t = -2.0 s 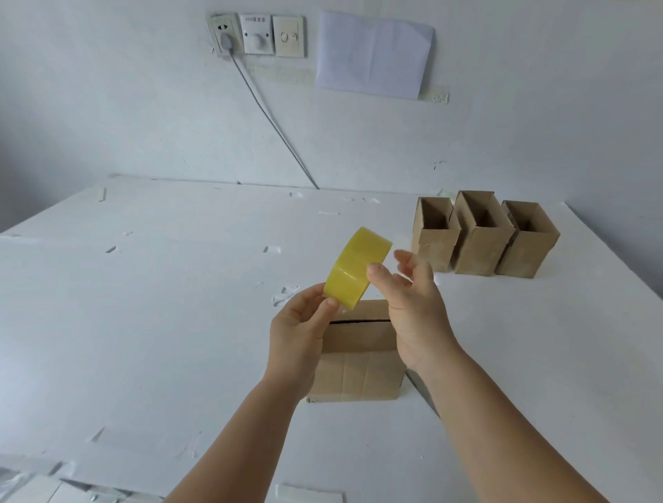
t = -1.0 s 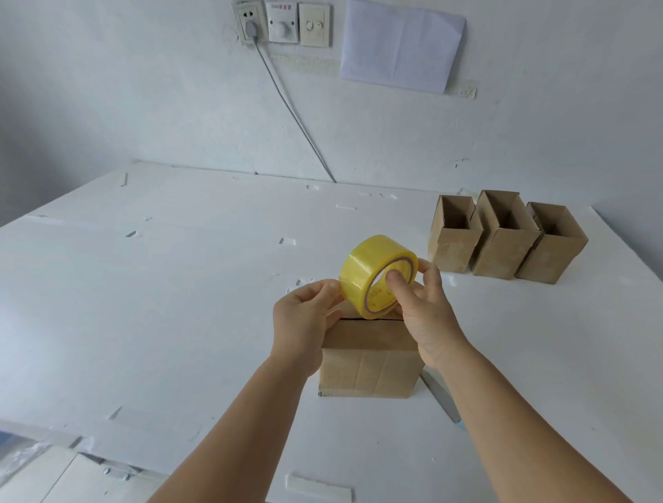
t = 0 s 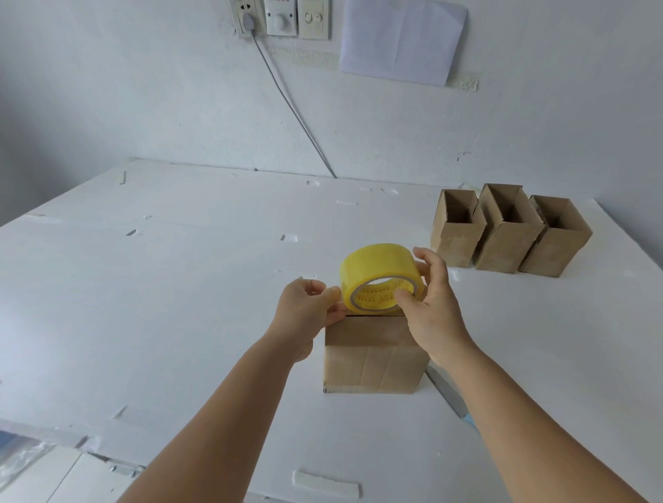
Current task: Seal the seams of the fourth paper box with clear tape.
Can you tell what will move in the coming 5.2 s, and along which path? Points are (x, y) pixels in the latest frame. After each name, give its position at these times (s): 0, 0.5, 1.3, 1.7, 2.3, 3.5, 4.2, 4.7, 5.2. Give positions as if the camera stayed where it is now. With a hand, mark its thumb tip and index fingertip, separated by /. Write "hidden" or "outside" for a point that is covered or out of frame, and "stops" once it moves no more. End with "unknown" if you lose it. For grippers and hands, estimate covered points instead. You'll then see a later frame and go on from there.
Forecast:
yellowish roll of clear tape: (381, 279) (379, 282) (381, 290) (381, 288) (382, 286) (473, 331) (477, 339) (485, 356) (486, 345)
left hand: (339, 289)/(330, 292) (324, 298)/(321, 298) (323, 321)/(320, 321) (318, 300)/(322, 300) (389, 353)/(357, 267) (379, 354)/(359, 273) (458, 360)/(445, 287) (450, 359)/(441, 288) (442, 322)/(439, 303)
right hand: (398, 287)/(410, 248) (397, 290)/(402, 246) (401, 293)/(401, 265) (396, 302)/(400, 262) (412, 277)/(410, 257) (454, 296)/(454, 305) (455, 306)/(456, 314) (453, 335)/(453, 336) (475, 312)/(487, 339)

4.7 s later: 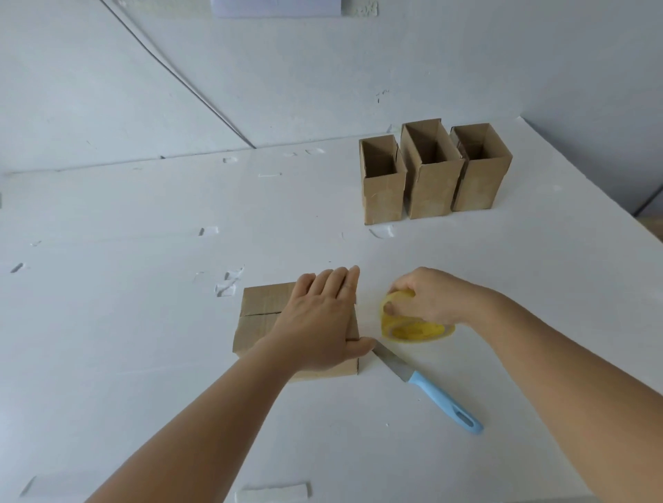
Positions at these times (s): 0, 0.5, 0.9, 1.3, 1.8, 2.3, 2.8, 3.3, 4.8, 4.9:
yellowish roll of clear tape: (414, 318) (413, 307) (414, 303) (413, 295) (420, 293) (425, 292) (422, 289) (428, 284) (319, 242) (323, 241)
closed brown cardboard box: (295, 330) (305, 339) (314, 334) (315, 342) (315, 345) (313, 345) (312, 346) (312, 344) (304, 342) (303, 343)
knife with light blue handle: (426, 387) (426, 387) (426, 387) (426, 387) (417, 379) (435, 358) (417, 349) (426, 381) (372, 383) (372, 383)
left hand: (376, 334)/(357, 258) (367, 294)/(364, 272) (389, 304)/(399, 301) (389, 301)/(395, 295) (394, 293)/(400, 289) (396, 293)/(403, 286) (398, 292)/(406, 286) (403, 287)/(405, 279) (301, 265)/(306, 263) (306, 266)/(307, 264)
right hand: (379, 305)/(382, 305) (398, 275)/(414, 300) (394, 268)/(392, 282) (407, 269)/(428, 262) (400, 363)/(406, 355) (428, 348)/(447, 374) (412, 332)/(409, 343) (390, 346)/(399, 344) (355, 303)/(358, 326) (353, 297)/(357, 320)

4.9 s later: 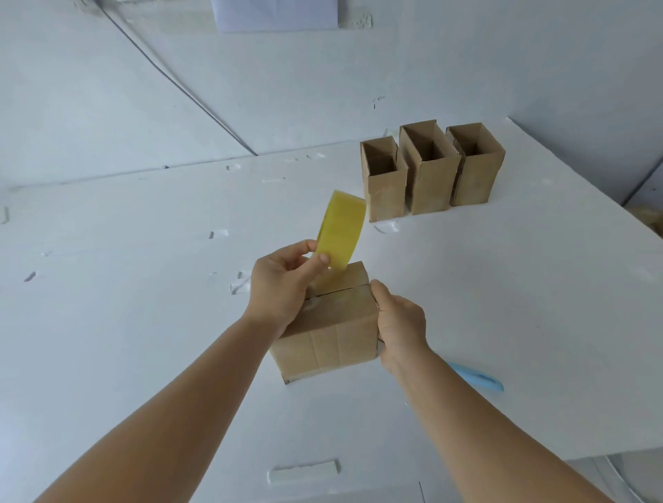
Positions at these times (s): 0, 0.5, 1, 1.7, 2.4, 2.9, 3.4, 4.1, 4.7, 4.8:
yellowish roll of clear tape: (341, 229) (334, 230) (317, 229) (291, 230) (330, 226) (339, 257) (366, 298) (362, 311) (353, 319) (352, 318)
closed brown cardboard box: (326, 325) (322, 325) (320, 326) (290, 341) stops
left hand: (326, 253)/(327, 251) (321, 248)/(324, 246) (306, 246)/(313, 247) (269, 253)/(278, 251) (291, 252)/(290, 252) (261, 264)/(264, 268) (257, 270)/(260, 270) (265, 272)/(268, 272) (273, 276)/(278, 281) (271, 241)/(285, 247)
right hand: (369, 283)/(373, 305) (361, 281)/(364, 257) (350, 274)/(349, 253) (302, 194)/(297, 197) (332, 186)/(329, 191) (330, 209)/(336, 226) (345, 260)/(355, 269) (350, 271)/(359, 286) (344, 279)/(351, 296) (348, 275)/(354, 297)

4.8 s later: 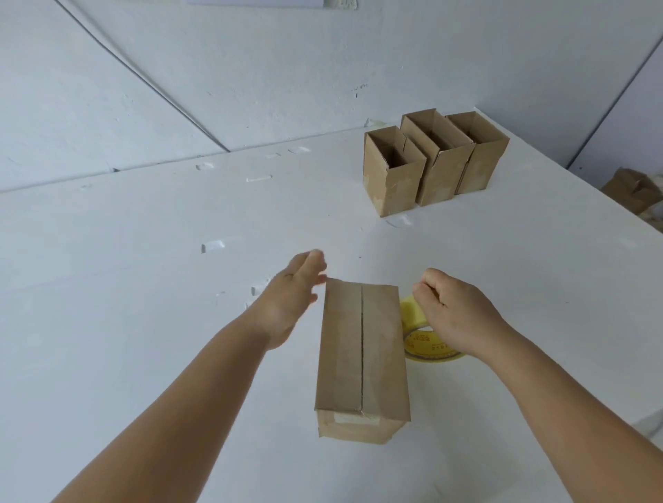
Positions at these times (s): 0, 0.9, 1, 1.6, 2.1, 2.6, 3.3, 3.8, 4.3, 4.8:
yellowish roll of clear tape: (432, 328) (399, 308) (399, 309) (414, 300) (417, 280) (417, 282) (423, 274) (427, 265) (425, 260) (414, 249)
closed brown cardboard box: (362, 360) (338, 370) (337, 371) (330, 369) (340, 372) (343, 375) (349, 376) stops
knife with light blue handle: (493, 350) (493, 350) (493, 350) (493, 350) (493, 350) (503, 342) (451, 326) (418, 340) (442, 362) (467, 385)
left hand: (324, 252)/(329, 256) (359, 285)/(357, 271) (356, 286)/(356, 272) (396, 299)/(398, 293) (390, 293)/(399, 290) (390, 291)/(400, 286) (395, 282)/(405, 277) (397, 281)/(408, 271) (400, 281)/(407, 268) (394, 269)/(398, 259)
right hand: (416, 281)/(429, 304) (390, 271)/(396, 294) (377, 279)/(398, 294) (392, 269)/(411, 288) (457, 265)/(446, 263) (485, 335)/(483, 342) (424, 308)/(443, 318) (405, 331)/(412, 340) (385, 307)/(385, 322) (358, 289)/(355, 306)

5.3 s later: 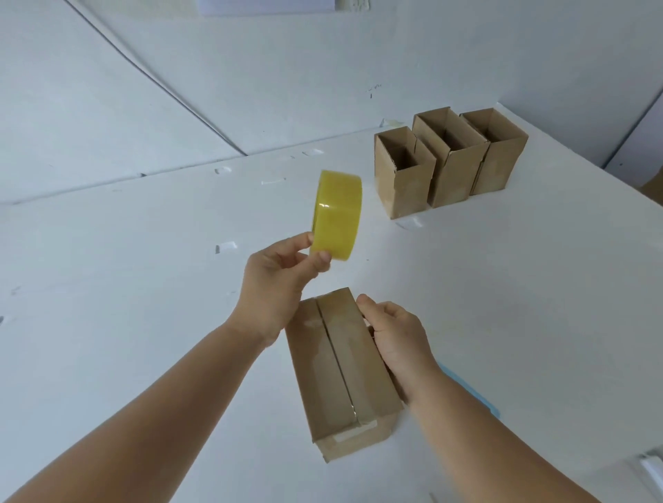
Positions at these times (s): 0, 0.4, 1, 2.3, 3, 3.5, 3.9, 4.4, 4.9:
yellowish roll of clear tape: (337, 215) (328, 229) (314, 210) (357, 277) (428, 300) (414, 318) (410, 322) (405, 340) (404, 339)
closed brown cardboard box: (343, 371) (343, 372) (335, 346) (330, 357) stops
left hand: (328, 250)/(331, 236) (319, 266)/(318, 251) (311, 250)/(311, 235) (305, 309)/(308, 327) (276, 340)/(269, 332) (274, 353)/(265, 342) (273, 356)/(263, 347) (296, 360)/(290, 359) (262, 361)/(283, 341)
right hand: (358, 295)/(361, 324) (368, 319)/(370, 329) (338, 273)/(326, 269) (380, 209)/(361, 227) (382, 290)/(398, 277) (376, 310)/(392, 293) (374, 316)/(392, 300) (369, 325)/(384, 319) (367, 321)/(381, 312)

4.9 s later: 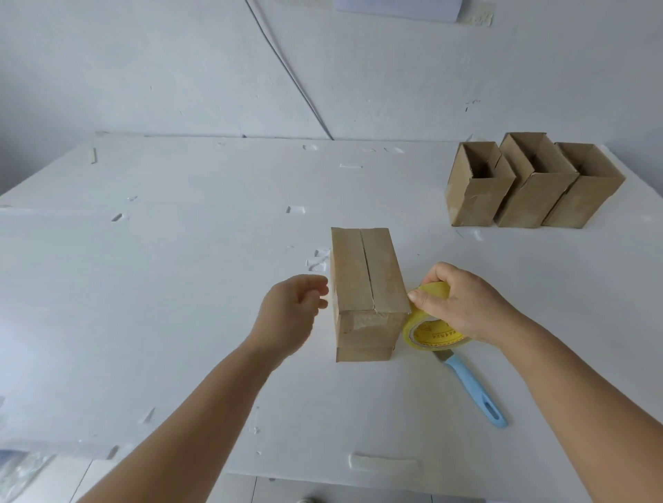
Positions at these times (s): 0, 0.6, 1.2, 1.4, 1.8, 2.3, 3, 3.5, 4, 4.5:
yellowish roll of clear tape: (435, 317) (434, 320) (430, 312) (433, 312) (449, 307) (457, 297) (469, 279) (471, 273) (476, 262) (475, 264)
closed brown cardboard box: (369, 294) (369, 295) (361, 287) (362, 283) (367, 277) (369, 295) (361, 301) stops
knife with light blue handle: (460, 369) (460, 369) (460, 369) (460, 369) (460, 369) (460, 369) (454, 357) (478, 331) (472, 358) (464, 343)
left hand: (309, 295)/(330, 284) (372, 301)/(380, 259) (415, 306)/(421, 265) (415, 303)/(422, 265) (441, 283)/(433, 271) (436, 300)/(444, 301) (436, 283)/(448, 281) (440, 279)/(451, 276) (445, 273)/(456, 266) (446, 273)/(454, 266)
right hand: (407, 291)/(421, 289) (406, 292)/(420, 290) (428, 281)/(437, 304) (423, 281)/(437, 301) (427, 284)/(450, 298) (456, 265)/(463, 280) (455, 353)/(454, 359) (476, 316)/(494, 346) (452, 338)/(446, 338) (430, 296)/(419, 310)

